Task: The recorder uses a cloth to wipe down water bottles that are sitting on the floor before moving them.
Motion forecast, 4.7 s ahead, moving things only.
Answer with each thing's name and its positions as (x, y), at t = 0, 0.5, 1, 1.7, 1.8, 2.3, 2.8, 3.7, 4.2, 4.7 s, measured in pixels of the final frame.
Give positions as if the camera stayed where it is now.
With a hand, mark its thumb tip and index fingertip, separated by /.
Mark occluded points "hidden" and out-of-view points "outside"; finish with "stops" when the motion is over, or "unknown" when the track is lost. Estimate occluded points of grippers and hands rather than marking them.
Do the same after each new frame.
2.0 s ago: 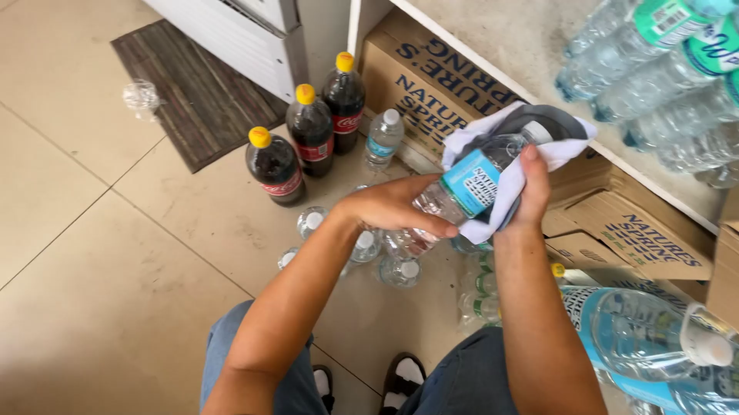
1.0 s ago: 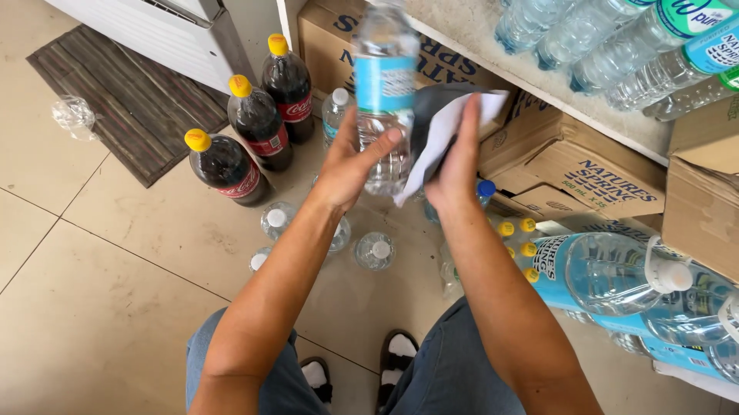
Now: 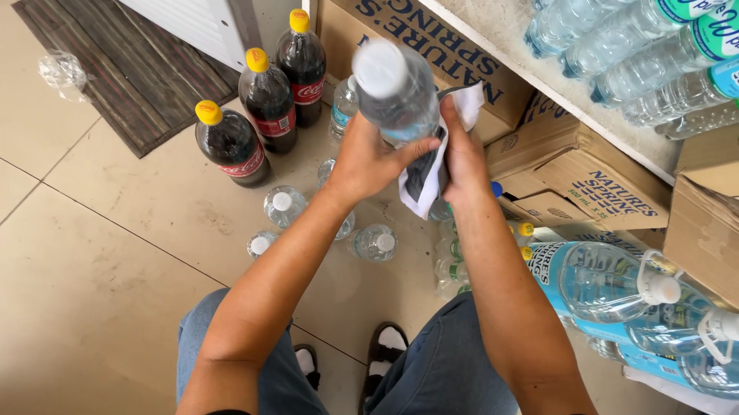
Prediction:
white and grey cloth: (434, 156) (499, 141) (492, 103) (461, 112) (457, 126) (493, 126) (458, 157) (408, 149) (378, 173) (400, 201)
blue-label water bottle: (397, 98) (438, 124) (426, 141) (410, 127) (409, 122) (433, 138) (435, 140) (399, 111) outside outside
left hand: (439, 144)/(406, 89) (395, 153)/(413, 93) (379, 176)/(406, 112) (382, 179)/(391, 107) (381, 178)/(386, 107) (416, 193)/(419, 121) (417, 204)/(425, 138) (414, 142)/(377, 92) outside outside
right hand: (444, 97)/(433, 109) (571, 122)/(552, 88) (510, 109)/(501, 84) (469, 130)/(466, 74) (481, 133)/(479, 76) (482, 156)/(468, 119) (464, 154)/(455, 127) (409, 103)/(405, 129) (363, 149)/(388, 155) (387, 173)/(390, 168)

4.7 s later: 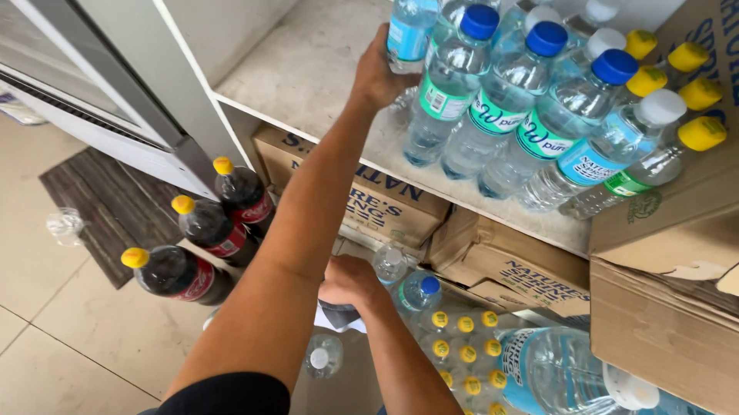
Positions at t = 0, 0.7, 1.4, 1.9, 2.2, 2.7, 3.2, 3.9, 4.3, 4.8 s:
white and grey cloth: (339, 314) (332, 322) (349, 304) (351, 307) (346, 301) (345, 296) (362, 281) (361, 253) (315, 276) (338, 308)
blue-label water bottle: (410, 40) (403, 57) stops
blue-label water bottle: (209, 373) (209, 373) (209, 373) (209, 373) (209, 373) (209, 373) (219, 362) (126, 315) (142, 288) (252, 244)
small white-capped water bottle: (226, 330) (226, 330) (226, 330) (226, 330) (238, 301) (242, 302) (236, 322) stops
left hand: (422, 83)/(406, 32) (403, 118)/(378, 79) (269, 313)/(255, 279) (266, 326)/(260, 293) (265, 303)/(247, 273) (260, 314)/(251, 277) (229, 377)/(234, 336) (120, 315)/(123, 281) (101, 253)/(130, 229) (330, 271)/(310, 228)
right hand: (322, 287)/(330, 279) (301, 311)/(323, 292) (320, 302)/(346, 297) (312, 307)/(349, 287) (309, 302)/(346, 285) (309, 293)/(344, 278) (327, 267)/(362, 261) (344, 237)/(369, 230) (304, 234)/(313, 239) (323, 239)/(327, 249)

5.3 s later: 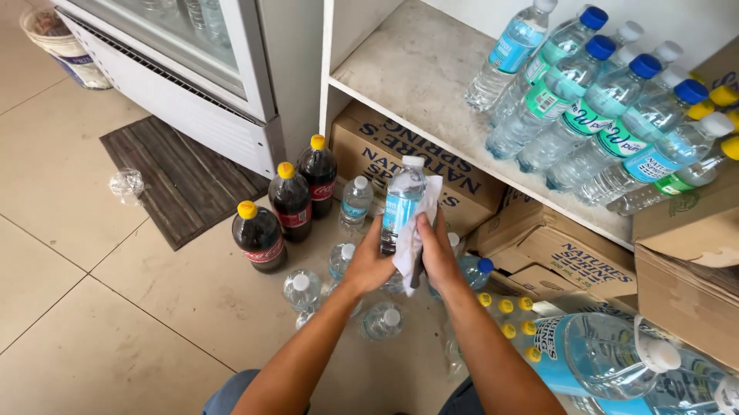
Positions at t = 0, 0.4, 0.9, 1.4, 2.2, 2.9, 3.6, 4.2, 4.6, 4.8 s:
white and grey cloth: (417, 231) (446, 218) (407, 237) (453, 211) (469, 215) (456, 211) (457, 214) (448, 211) (456, 212) (455, 209)
blue-label water bottle: (401, 207) (415, 237) (408, 206) (458, 188) (479, 190) (469, 185) (456, 191) (446, 187) (460, 185) (463, 182)
small white-capped water bottle: (343, 261) (343, 261) (343, 261) (343, 261) (351, 226) (343, 218) stops
small white-capped water bottle: (345, 291) (345, 291) (345, 291) (345, 291) (345, 291) (356, 288) (375, 230) (377, 210) (381, 214) (381, 214)
left hand: (413, 253)/(399, 220) (401, 246)/(410, 242) (393, 258)/(382, 217) (362, 277)/(361, 239) (353, 223)/(351, 208) (346, 298)/(356, 274) (384, 239)/(375, 223) (389, 235)/(393, 202) (394, 317)/(396, 279) (376, 314)/(392, 296)
right hand: (411, 203)/(435, 196) (449, 194)/(443, 196) (397, 216)/(409, 212) (444, 186)/(458, 188) (466, 187)/(478, 189) (456, 185)/(467, 187) (457, 188)/(465, 189) (448, 183)/(457, 187) (458, 179)/(466, 183) (459, 177)/(466, 181)

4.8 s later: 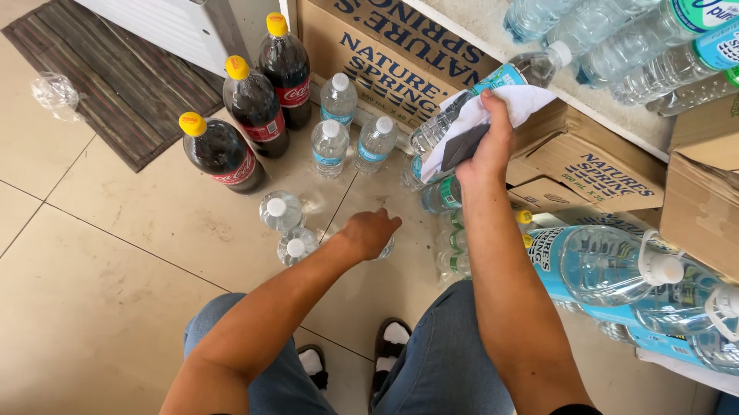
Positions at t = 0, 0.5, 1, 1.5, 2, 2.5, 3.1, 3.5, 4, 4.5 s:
white and grey cloth: (471, 130) (481, 126) (476, 125) (459, 123) (464, 125) (467, 129) (458, 126) (460, 123) (450, 128) (435, 135)
blue-label water bottle: (491, 95) (501, 92) (494, 91) (476, 90) (481, 89) (484, 90) (471, 92) (474, 86) (462, 88) (412, 110)
small white-capped water bottle: (381, 244) (367, 218) (354, 170) stops
small white-capped water bottle: (281, 211) (281, 211) (281, 211) (289, 203) (287, 193) (302, 157) (291, 157) stops
small white-capped water bottle: (298, 247) (298, 247) (298, 247) (298, 247) (298, 247) (298, 247) (307, 240) (318, 193) stops
left hand: (373, 245)/(390, 225) (365, 216)/(369, 196) (354, 172)/(355, 146) (271, 204)/(278, 183) (276, 176)/(281, 164) (301, 148)/(290, 132) (300, 231)/(303, 230) (308, 190)/(309, 175) (368, 150)/(359, 137) (411, 143)/(401, 102)
right hand: (482, 87)/(487, 91) (490, 87)/(494, 89) (494, 95)/(484, 90) (476, 96)/(468, 89) (480, 95)/(472, 90) (475, 87)/(479, 91) (475, 96)/(466, 92) (473, 96)/(465, 90) (435, 92)/(459, 93) (456, 94)/(437, 97)

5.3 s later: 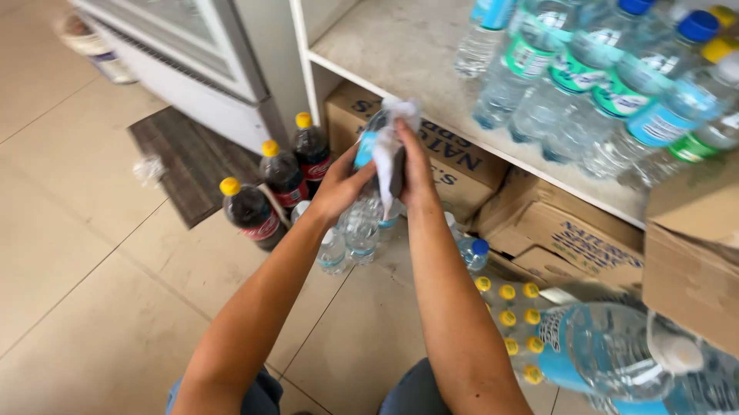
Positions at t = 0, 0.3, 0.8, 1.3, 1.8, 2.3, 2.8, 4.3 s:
white and grey cloth: (391, 156) (399, 155) (410, 143) (423, 127) (381, 100) (391, 117) (384, 127) (368, 131)
blue-label water bottle: (372, 156) (382, 137) (422, 143) (401, 139) (346, 138) (326, 96) (334, 97) (332, 107)
left hand: (380, 162)/(370, 145) (388, 155)/(371, 130) (424, 141)/(432, 106) (408, 156)/(417, 100) (365, 168)/(358, 88) (319, 91)/(300, 58) (318, 90)/(310, 75) (316, 87)/(317, 58)
right hand: (399, 118)/(390, 126) (399, 111)/(397, 109) unknown

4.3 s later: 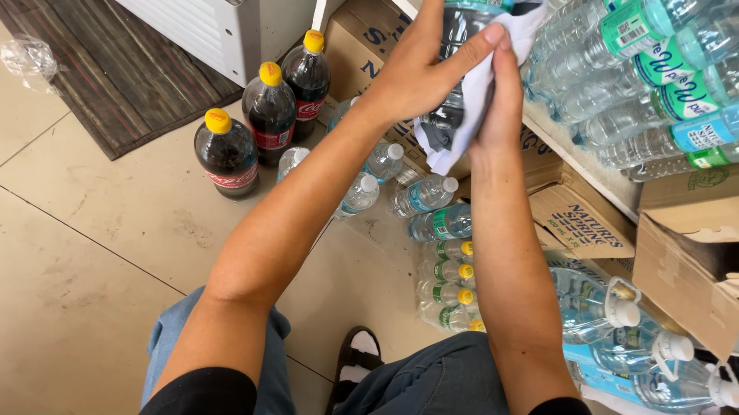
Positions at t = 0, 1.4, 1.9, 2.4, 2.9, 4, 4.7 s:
white and grey cloth: (473, 98) (587, 71) (572, 73) (426, 125) (405, 189) (414, 197) (446, 165)
blue-label water bottle: (456, 63) (509, 89) (512, 73) (416, 40) outside outside hidden
left hand: (489, 42)/(475, 0) (462, 140)/(475, 81) (468, 139)/(474, 101) (434, 40)/(427, 5) (499, 51)/outside (494, 50)/outside (358, 203)/(359, 179)
right hand: (501, 49)/(478, 26) (620, 45)/(597, 28) (614, 39)/(591, 11) (416, 101)/(420, 98) (392, 184)/(395, 181) (399, 185)/(401, 180) (434, 148)/(446, 144)

